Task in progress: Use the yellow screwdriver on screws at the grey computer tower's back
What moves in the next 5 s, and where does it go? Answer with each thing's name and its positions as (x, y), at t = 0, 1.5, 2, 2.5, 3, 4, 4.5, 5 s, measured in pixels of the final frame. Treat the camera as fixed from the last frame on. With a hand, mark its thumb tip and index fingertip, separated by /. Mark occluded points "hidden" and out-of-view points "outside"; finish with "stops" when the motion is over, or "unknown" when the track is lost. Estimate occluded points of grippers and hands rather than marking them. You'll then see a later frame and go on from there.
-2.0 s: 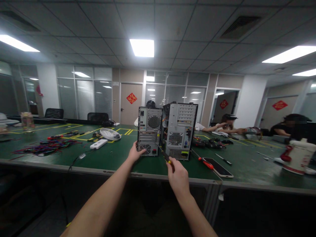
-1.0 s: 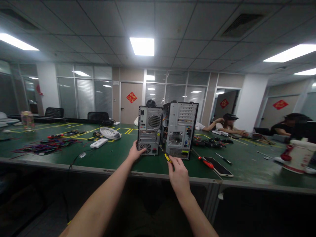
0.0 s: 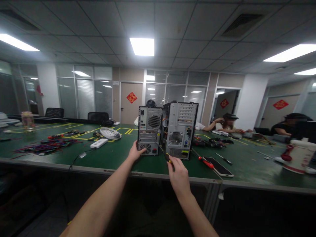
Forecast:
yellow and black screwdriver: (167, 158) (167, 158) (167, 158) (167, 157) (167, 158) (161, 165) stops
left hand: (146, 149)/(138, 140) (145, 149)/(138, 141) (145, 149)/(138, 140) (146, 149)/(138, 141) (145, 149)/(138, 140) (140, 141)/(139, 140) (114, 148)/(113, 148) (111, 152)/(111, 151)
right hand: (169, 161)/(166, 156) (170, 162)/(167, 156) (169, 162)/(167, 157) (169, 162)/(167, 156) (168, 161)/(167, 157) (161, 168)/(162, 167) stops

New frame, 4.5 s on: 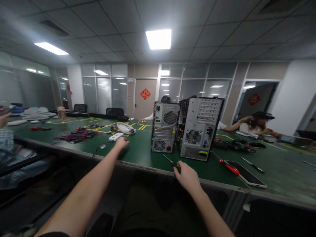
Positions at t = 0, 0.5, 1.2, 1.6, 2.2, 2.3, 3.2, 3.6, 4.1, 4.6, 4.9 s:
yellow and black screwdriver: (175, 165) (175, 166) (175, 166) (172, 164) (169, 169) (169, 169) (169, 170) (164, 170) (158, 166) (157, 163) (157, 163)
left hand: (129, 142)/(129, 142) (126, 146)/(126, 146) (129, 145)/(127, 145) (140, 148)/(139, 146) (144, 150)/(148, 150) (145, 150)/(148, 150) (147, 151)/(150, 151) (152, 154)/(151, 152) (156, 152)/(153, 151) (157, 152)/(151, 148) (156, 153)/(151, 148)
right hand: (176, 168)/(177, 168) (176, 167)/(177, 168) (176, 168)/(177, 169) (172, 167)/(172, 167) (171, 172)/(168, 167) (171, 172)/(167, 168) (170, 171)/(168, 172) (166, 175)/(165, 171) (158, 173)/(158, 169) (157, 168)/(157, 165) (156, 168)/(156, 163)

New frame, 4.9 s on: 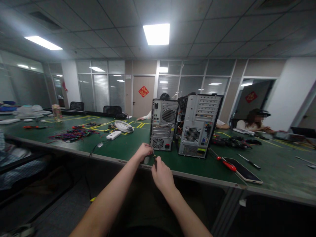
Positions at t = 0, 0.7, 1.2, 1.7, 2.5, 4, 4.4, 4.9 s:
left hand: (155, 151)/(150, 146) (155, 150)/(150, 146) (154, 149)/(150, 146) (152, 144)/(150, 145) (154, 151)/(154, 147) (156, 148)/(155, 145) stops

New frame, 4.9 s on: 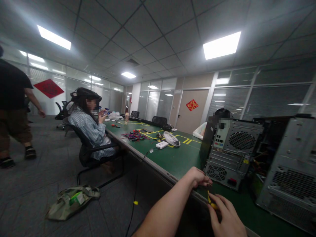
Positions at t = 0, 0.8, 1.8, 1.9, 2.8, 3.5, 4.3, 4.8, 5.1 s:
yellow and black screwdriver: (210, 199) (216, 195) (220, 195) (221, 196) (218, 195) (216, 196) (211, 195) (209, 194) (208, 197)
left hand: (212, 180)/(209, 175) (210, 177)/(208, 178) (170, 159)/(166, 156) (151, 147)/(148, 146) (132, 150)/(131, 151) (212, 183)/(212, 178) unknown
right hand: (210, 200)/(208, 195) (213, 200)/(215, 193) (217, 197)/(218, 190) (219, 198)/(220, 191) (216, 196)/(216, 190) (215, 199)/(215, 193) (212, 198)/(209, 192) (211, 199)/(208, 193) (209, 202)/(205, 194)

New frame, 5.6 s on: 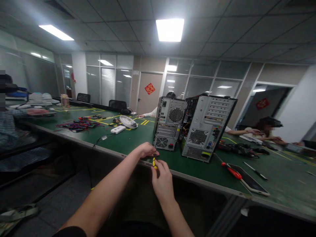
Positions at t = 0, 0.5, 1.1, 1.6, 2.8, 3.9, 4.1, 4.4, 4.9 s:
left hand: (158, 152)/(157, 152) (157, 150)/(156, 147) (158, 150)/(155, 146) (157, 150)/(155, 146) (158, 150)/(157, 150) (153, 140)/(155, 137) unknown

